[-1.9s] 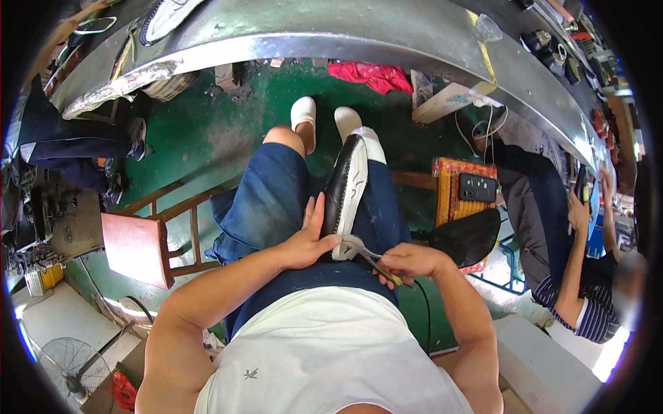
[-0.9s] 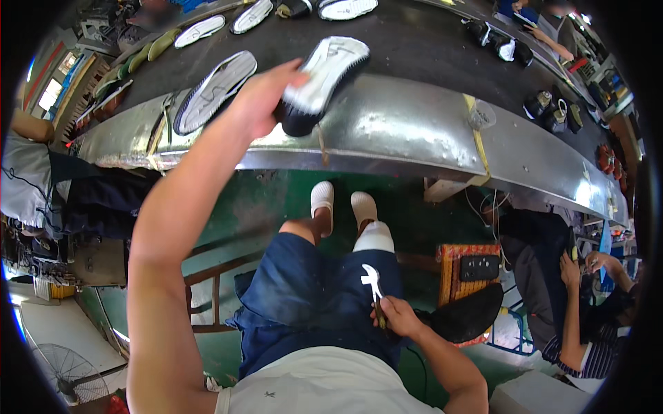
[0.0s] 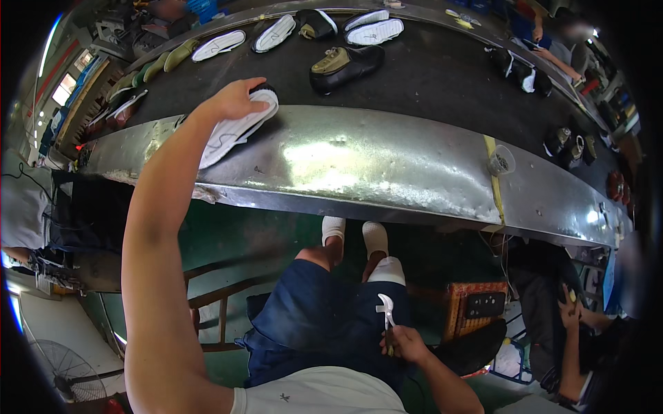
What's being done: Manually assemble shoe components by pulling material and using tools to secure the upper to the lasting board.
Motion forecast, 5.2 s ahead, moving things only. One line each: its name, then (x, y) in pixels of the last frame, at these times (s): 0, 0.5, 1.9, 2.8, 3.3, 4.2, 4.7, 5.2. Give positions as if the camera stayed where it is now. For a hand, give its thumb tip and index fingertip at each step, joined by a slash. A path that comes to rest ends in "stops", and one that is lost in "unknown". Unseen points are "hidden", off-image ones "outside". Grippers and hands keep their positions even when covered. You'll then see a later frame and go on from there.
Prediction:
metal lasting pliers: (388, 320) (393, 274) (362, 263) (354, 332) (353, 324) (352, 311) (364, 296) (403, 320)
black shoe on a last, white insole: (236, 126) (332, 325) (338, 331) (326, 332) (329, 329) (326, 321) (334, 317) (360, 318)
left hand: (262, 107)/(260, 80) (342, 320)/(335, 274) (336, 292)/(333, 261) (325, 313)/(325, 281) (328, 306)/(327, 275) (322, 284)/(325, 267) (320, 321)/(317, 298) (342, 343)/(345, 303)
right hand: (395, 326)/(383, 336) (385, 296)/(381, 289) (353, 283)/(359, 288) (350, 356)/(350, 349) (353, 345)/(352, 343) (358, 336)/(361, 333) (345, 318)/(362, 307) (392, 341)/(395, 333)

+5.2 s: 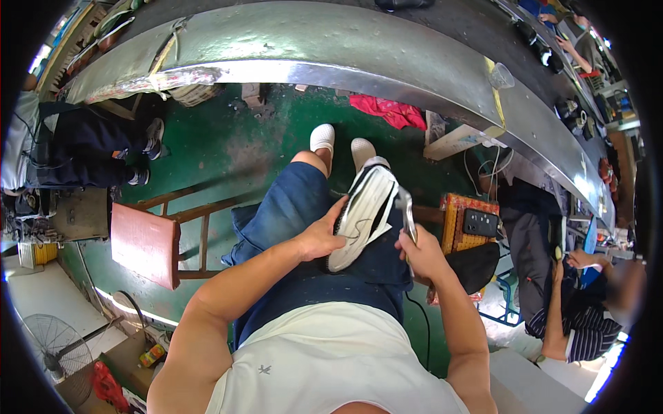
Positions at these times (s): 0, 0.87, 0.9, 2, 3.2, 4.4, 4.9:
metal lasting pliers: (408, 219) (375, 216) (376, 218) (369, 230) (377, 220) (399, 226) (394, 209)
left hand: (344, 241)/(346, 198) (341, 202)/(342, 194) (343, 204)/(344, 192) (348, 254)/(341, 202) (342, 193)/(352, 192) (368, 200)/(359, 191) (375, 212)/(358, 195)
right hand: (397, 242)/(399, 235) (381, 236)/(390, 227) (382, 237)/(391, 229) (378, 242)/(382, 240) (396, 244)/(397, 228) (402, 241)/(394, 246) (396, 230)/(401, 239)

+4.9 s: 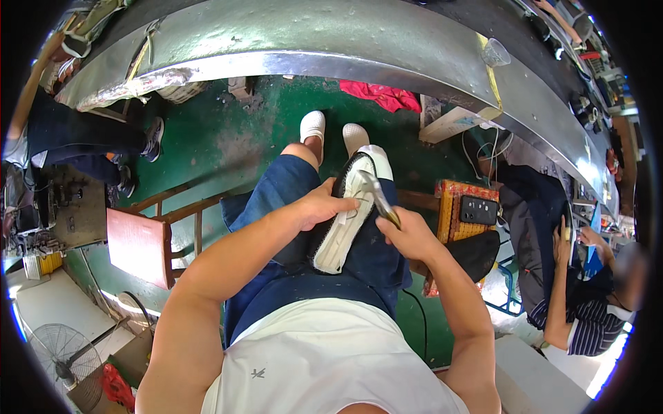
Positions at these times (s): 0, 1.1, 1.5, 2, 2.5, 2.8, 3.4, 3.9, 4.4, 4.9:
metal lasting pliers: (380, 200) (374, 261) (368, 230) (375, 193) (403, 188) (426, 123) (440, 51) (441, 60) (433, 59) (434, 91)
black shoe on a last, white insole: (344, 214) (354, 214) (353, 214) (349, 206) (324, 106) (328, 81) outside outside stops
black shoe on a last, insole marked 2: hidden hidden hidden hidden outside outside outside outside outside (327, 147)
left hand: (359, 203)/(344, 185) (345, 239)/(327, 194) (343, 243)/(326, 197) (343, 240)/(323, 192) (276, 107)/(334, 111) (282, 71)/(345, 70) outside outside outside (306, 180)/(301, 120)
right hand: (382, 222)/(388, 231) (383, 281)/(380, 282) (379, 244)/(386, 245) (383, 208)/(389, 221) (407, 210)/(406, 212) (431, 149)/(447, 131) (443, 65)/(460, 53) (441, 73)/(459, 57) (437, 72)/(454, 57) (432, 111)/(441, 99)

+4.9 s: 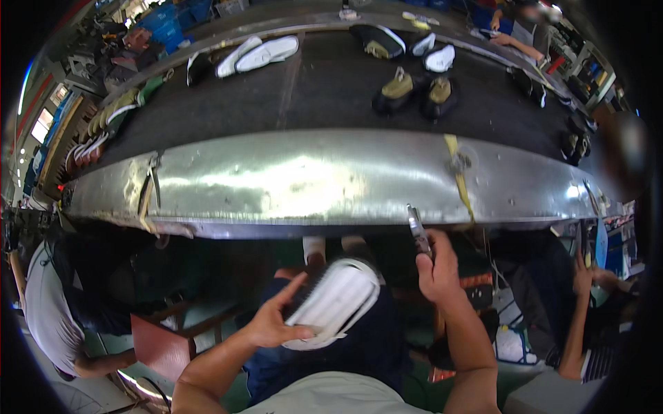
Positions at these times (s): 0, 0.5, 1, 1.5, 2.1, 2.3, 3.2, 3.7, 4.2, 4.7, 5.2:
metal lasting pliers: (418, 233) (400, 293) (412, 310) (335, 343) (333, 318) (336, 316) (344, 287) (381, 292) (399, 312) (407, 319) (373, 346)
black shoe on a last, insole marked 2: (331, 303) (352, 344) (341, 339) (305, 350) (313, 339) (316, 339) (332, 327) (363, 332) stops
left hand: (317, 333)/(307, 276) (342, 340)/(340, 326) (355, 311)/(354, 292) (295, 332)/(290, 306) (296, 314)/(291, 299) (300, 315)/(294, 298) (317, 326)/(305, 305) (338, 326)/(337, 325) (357, 324)/(349, 306) (356, 347)/(347, 317) (340, 332)/(339, 317)
right hand: (417, 255)/(425, 238) (386, 318)/(392, 307) (404, 338)/(405, 326) (341, 372)/(334, 358) (339, 331)/(341, 320) (342, 329)/(344, 318) (340, 323)/(351, 303) (379, 329)/(373, 323) (383, 325)/(380, 321) (398, 341)/(401, 331) (390, 360)/(391, 348)

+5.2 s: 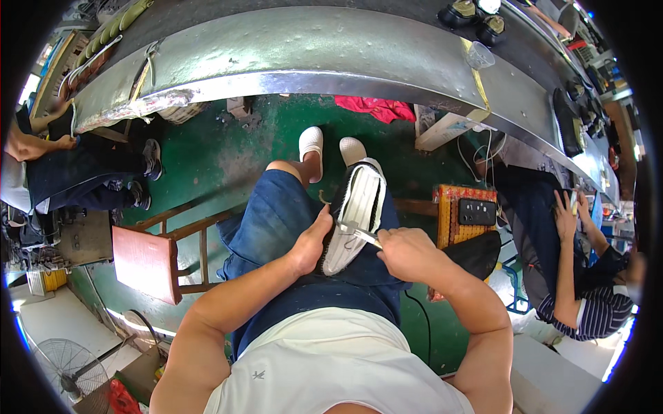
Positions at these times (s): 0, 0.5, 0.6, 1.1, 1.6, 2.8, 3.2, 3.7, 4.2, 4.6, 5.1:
metal lasting pliers: (364, 236) (355, 208) (360, 210) (364, 196) (356, 225) (361, 232) (350, 234) (354, 219) (352, 197) (364, 226) (348, 260)
black shoe on a last, insole marked 2: (353, 218) (342, 211) (342, 210) (346, 208) (345, 216) (346, 223) (336, 220) (338, 219) (337, 221) stops
left hand: (327, 219)/(325, 206) (319, 210)/(318, 197) (324, 213)/(322, 194) (345, 228)/(346, 196) (333, 248)/(319, 204) (330, 226)/(328, 218) (322, 211)/(327, 200) (331, 216)/(323, 188) (331, 215)/(320, 189) (335, 217)/(324, 195) (340, 219)/(328, 200)
right hand: (382, 255)/(384, 240) (380, 228)/(380, 213) (378, 229)/(380, 218) (369, 211)/(379, 209) (367, 241)/(373, 240) (377, 257)/(382, 242) (356, 255)/(362, 246) (358, 244)/(360, 245) (362, 209)/(366, 221) (372, 250)/(382, 251) (362, 275)/(375, 267)

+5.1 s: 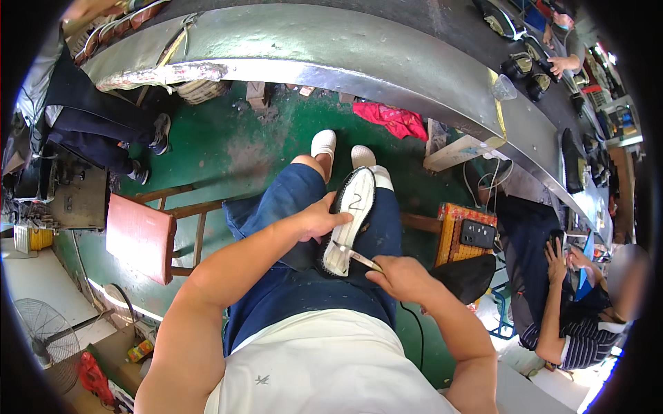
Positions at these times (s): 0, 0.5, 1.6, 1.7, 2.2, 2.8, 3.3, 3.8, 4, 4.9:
metal lasting pliers: (360, 259) (379, 247) (378, 276) stops
black shoe on a last, insole marked 2: (347, 221) (354, 219) (396, 111) (397, 110) (388, 114) (380, 158) (357, 205) (375, 198) (363, 216) (350, 220)
left hand: (356, 218)/(344, 199) (346, 248)/(331, 209) (362, 95)/(412, 112) (364, 93)/(413, 110) (352, 113)/(395, 121) (346, 154)/(357, 127) (336, 181)/(358, 192) (374, 240)/(362, 160) (376, 220)/(356, 163) (362, 211)/(348, 173)
right hand: (369, 277)/(381, 271) (386, 262)/(384, 277) (385, 257)/(399, 231) (404, 218)/(425, 185) (420, 137)/(403, 130) (417, 159)/(403, 131) (382, 171)/(358, 170) (413, 160)/(363, 171) (412, 161)/(366, 164) (368, 192)/(377, 161)

